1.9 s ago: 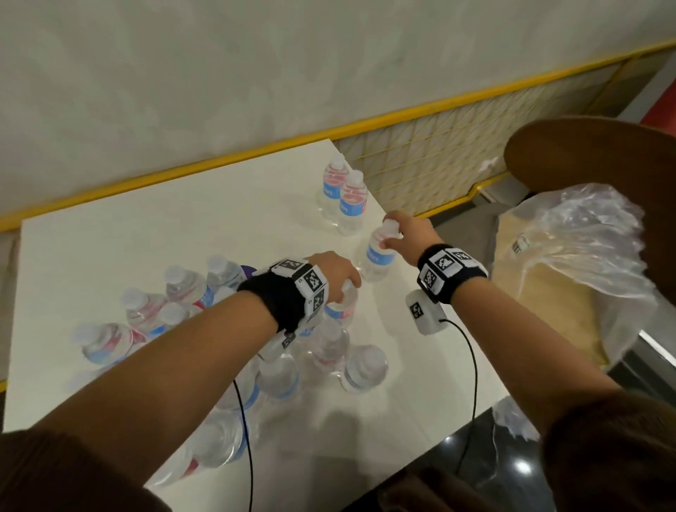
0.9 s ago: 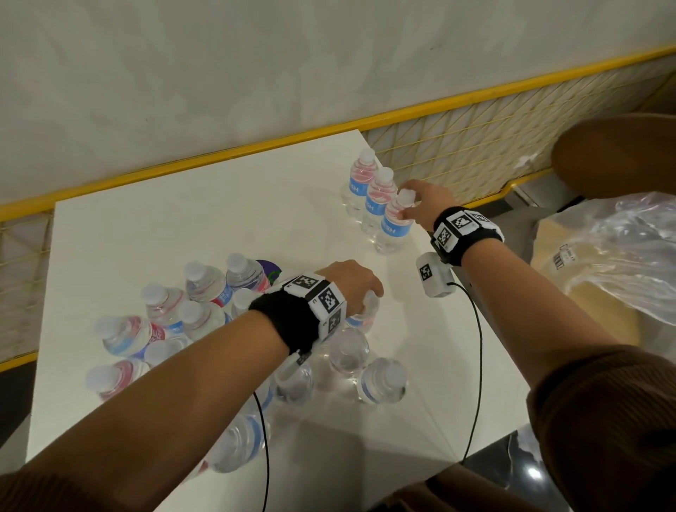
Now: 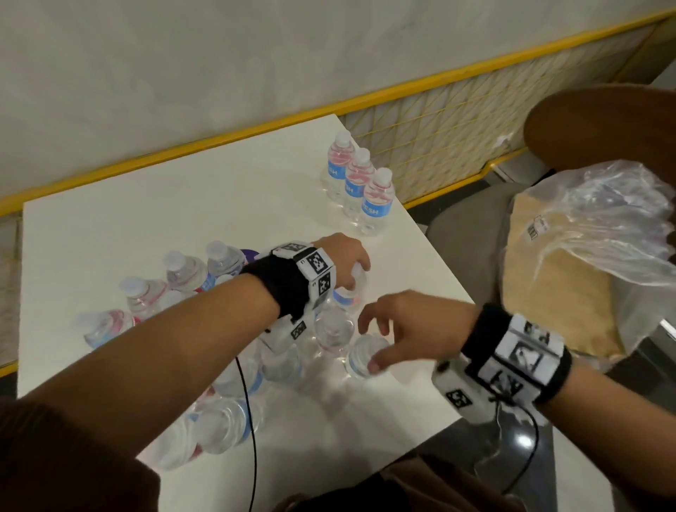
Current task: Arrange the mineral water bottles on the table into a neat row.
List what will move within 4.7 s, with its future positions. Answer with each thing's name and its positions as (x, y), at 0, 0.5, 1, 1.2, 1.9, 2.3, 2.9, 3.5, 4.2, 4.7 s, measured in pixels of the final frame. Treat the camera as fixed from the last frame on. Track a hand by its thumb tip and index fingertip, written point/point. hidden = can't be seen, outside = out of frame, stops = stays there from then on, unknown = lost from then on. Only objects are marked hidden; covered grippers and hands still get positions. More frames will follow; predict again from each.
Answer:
clear water bottle with blue and pink label: (367, 355) (408, 298) (412, 258) (402, 240) (394, 225) (394, 223) (402, 221) stops
clear water bottle with blue and pink label: (346, 289) (374, 268) (357, 246) (356, 245) (353, 244) (352, 246) (353, 252) (415, 257) (407, 260) (408, 261)
clear water bottle with blue and pink label: (333, 328) (333, 328) (333, 328) (333, 328) (333, 328) (333, 328) (339, 327) (444, 272) (440, 279) (443, 278)
left hand: (353, 281)/(369, 263) (389, 253)/(388, 236) (367, 230)/(362, 221) (366, 232)/(361, 216) (354, 238)/(357, 223) (365, 244)/(360, 222) (358, 241)/(367, 226) (426, 251)/(423, 225) (415, 281)/(390, 253) (417, 279)/(397, 253)
right hand: (368, 368)/(360, 334) (428, 289)/(407, 278) (412, 278)/(424, 234) (393, 259)/(413, 228) (380, 244)/(401, 219) (380, 254)/(402, 228) (339, 348)/(336, 301) (428, 285)/(445, 246) (434, 299)/(455, 271) (434, 298)/(453, 270)

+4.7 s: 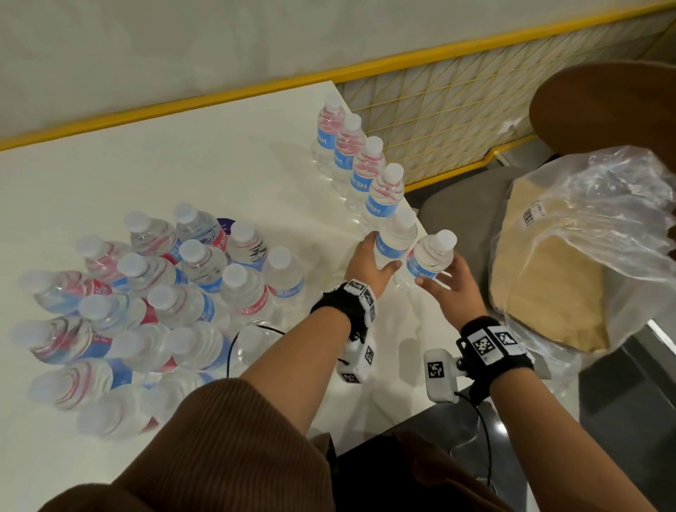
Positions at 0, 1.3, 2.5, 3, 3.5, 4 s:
clear water bottle with blue and pink label: (429, 259) (415, 257) (423, 255) stops
left hand: (401, 259)/(382, 231) (392, 254)/(378, 234) (400, 246)/(382, 235) (402, 246)/(384, 231) (387, 254)/(373, 237) (324, 267)/(328, 247)
right hand: (418, 279)/(440, 251) (401, 275)/(426, 249) (410, 273)/(435, 249) (407, 272)/(434, 248) (360, 337)/(367, 323) (268, 365)/(282, 327)

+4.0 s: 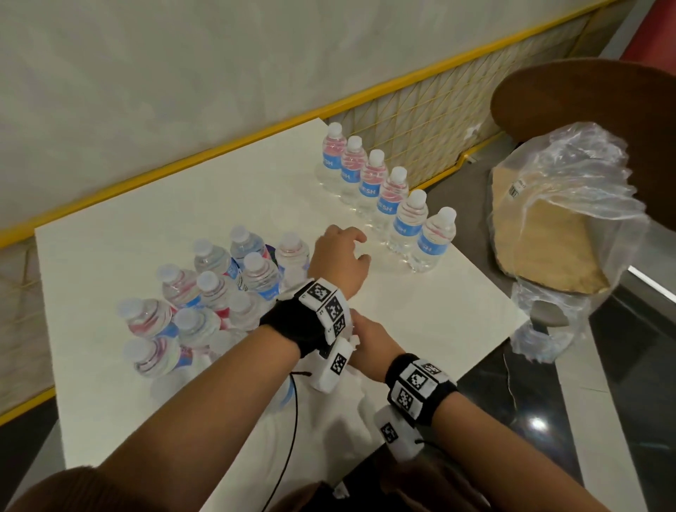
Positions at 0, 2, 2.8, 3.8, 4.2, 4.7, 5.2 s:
clear water bottle with blue and pink label: hidden (330, 194) (325, 187) (315, 167) (316, 165) (313, 163) (310, 160)
clear water bottle with blue and pink label: hidden (360, 217) (347, 197) (339, 188) (335, 184) (333, 181) (331, 177)
left hand: (366, 253)/(364, 238) (343, 175)/(329, 174) (323, 181)/(319, 172) (327, 180)/(307, 165) (321, 177)/(309, 158) (324, 169)/(310, 151) (322, 164)/(308, 148)
right hand: (333, 348)/(334, 316) (358, 234)/(372, 211) (344, 214)/(361, 198) (339, 204)/(352, 195) (333, 198)/(348, 193) (330, 195)/(347, 191) (329, 192)/(345, 191)

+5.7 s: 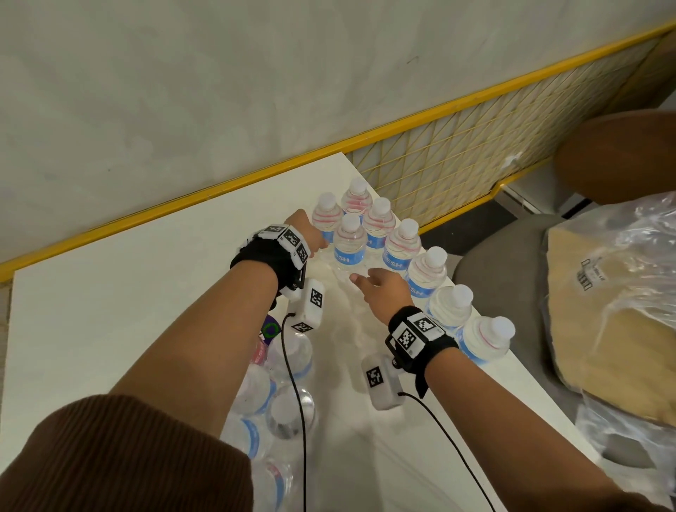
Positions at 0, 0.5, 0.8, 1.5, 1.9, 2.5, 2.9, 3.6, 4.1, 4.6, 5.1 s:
clear water bottle with blue and pink label: hidden hidden (271, 455) (271, 480) (306, 494) (372, 369) (365, 314) (359, 297) (351, 287) (352, 289) (355, 282)
clear water bottle with blue and pink label: hidden hidden hidden outside outside (409, 434) (401, 364) (399, 339) (390, 330) (390, 330) (382, 328)
left hand: (329, 244)/(309, 226) (338, 307)/(330, 290) (289, 419)/(286, 382) (286, 435)/(298, 405) (338, 446)/(337, 429) (380, 355)/(376, 326) (379, 327)/(354, 282) (373, 319)/(347, 297) (361, 312)/(340, 289) (358, 320)/(339, 291) (358, 313)/(339, 285)
right hand: (351, 272)/(369, 270) (331, 404)/(332, 378) (281, 506)/(288, 490) outside outside (392, 414)/(423, 364) (390, 363)/(422, 335) (389, 355)/(412, 332) (374, 353)/(398, 320) stops

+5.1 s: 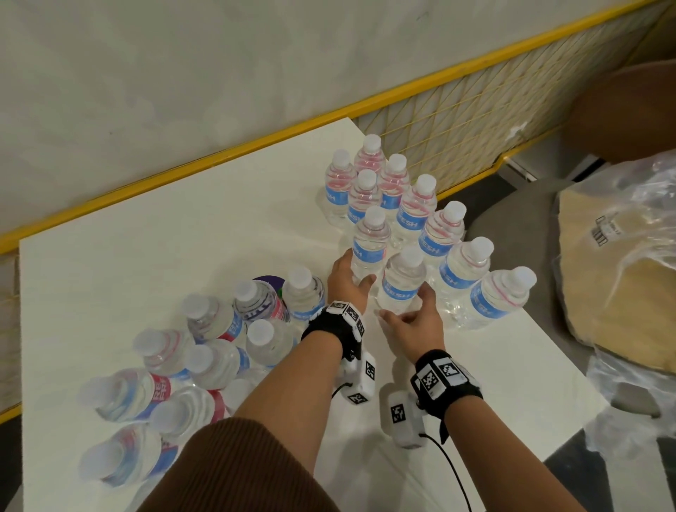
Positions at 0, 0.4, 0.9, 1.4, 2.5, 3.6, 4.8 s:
clear water bottle with blue and pink label: (370, 242) (378, 235) (377, 232) stops
clear water bottle with blue and pink label: (401, 281) (401, 275) (402, 263) (406, 260) (407, 255) (408, 249) (408, 249)
left hand: (372, 274)/(352, 247) (373, 271)/(359, 244) (374, 266)/(358, 241) (375, 264)/(358, 240) (379, 261)/(358, 239) (305, 401)/(301, 354) (414, 351)/(392, 334)
right hand: (385, 311)/(413, 283) (380, 303)/(413, 275) (388, 291)/(416, 268) (393, 287)/(416, 272) (392, 282)/(417, 266) outside/(273, 497) (408, 404)/(429, 364)

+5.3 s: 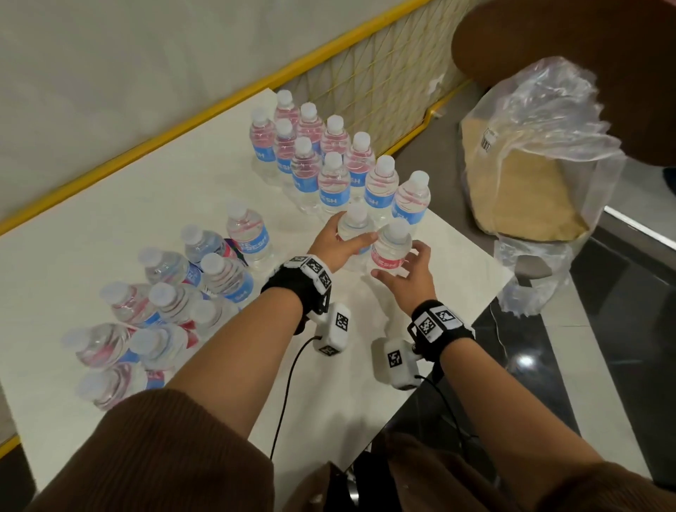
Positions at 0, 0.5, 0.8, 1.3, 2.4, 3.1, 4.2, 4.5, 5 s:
clear water bottle with blue and pink label: (356, 231) (347, 232) (346, 233) (344, 233) (350, 226) (358, 217) (357, 212) stops
clear water bottle with blue and pink label: (390, 249) (384, 238) (385, 240) (382, 238) (388, 239) (391, 237) (387, 229) stops
left hand: (374, 235)/(357, 215) (368, 257)/(341, 234) (365, 258)/(337, 236) (362, 267)/(330, 235) (362, 254)/(338, 232) (358, 247)/(337, 230) (359, 241)/(338, 225) (358, 240)/(339, 223) (356, 238)/(338, 229)
right hand: (374, 273)/(403, 247) (374, 262)/(398, 240) (368, 262)/(395, 241) (366, 262)/(394, 240) (374, 265)/(398, 247) (377, 262)/(401, 243) (375, 254)/(398, 237) stops

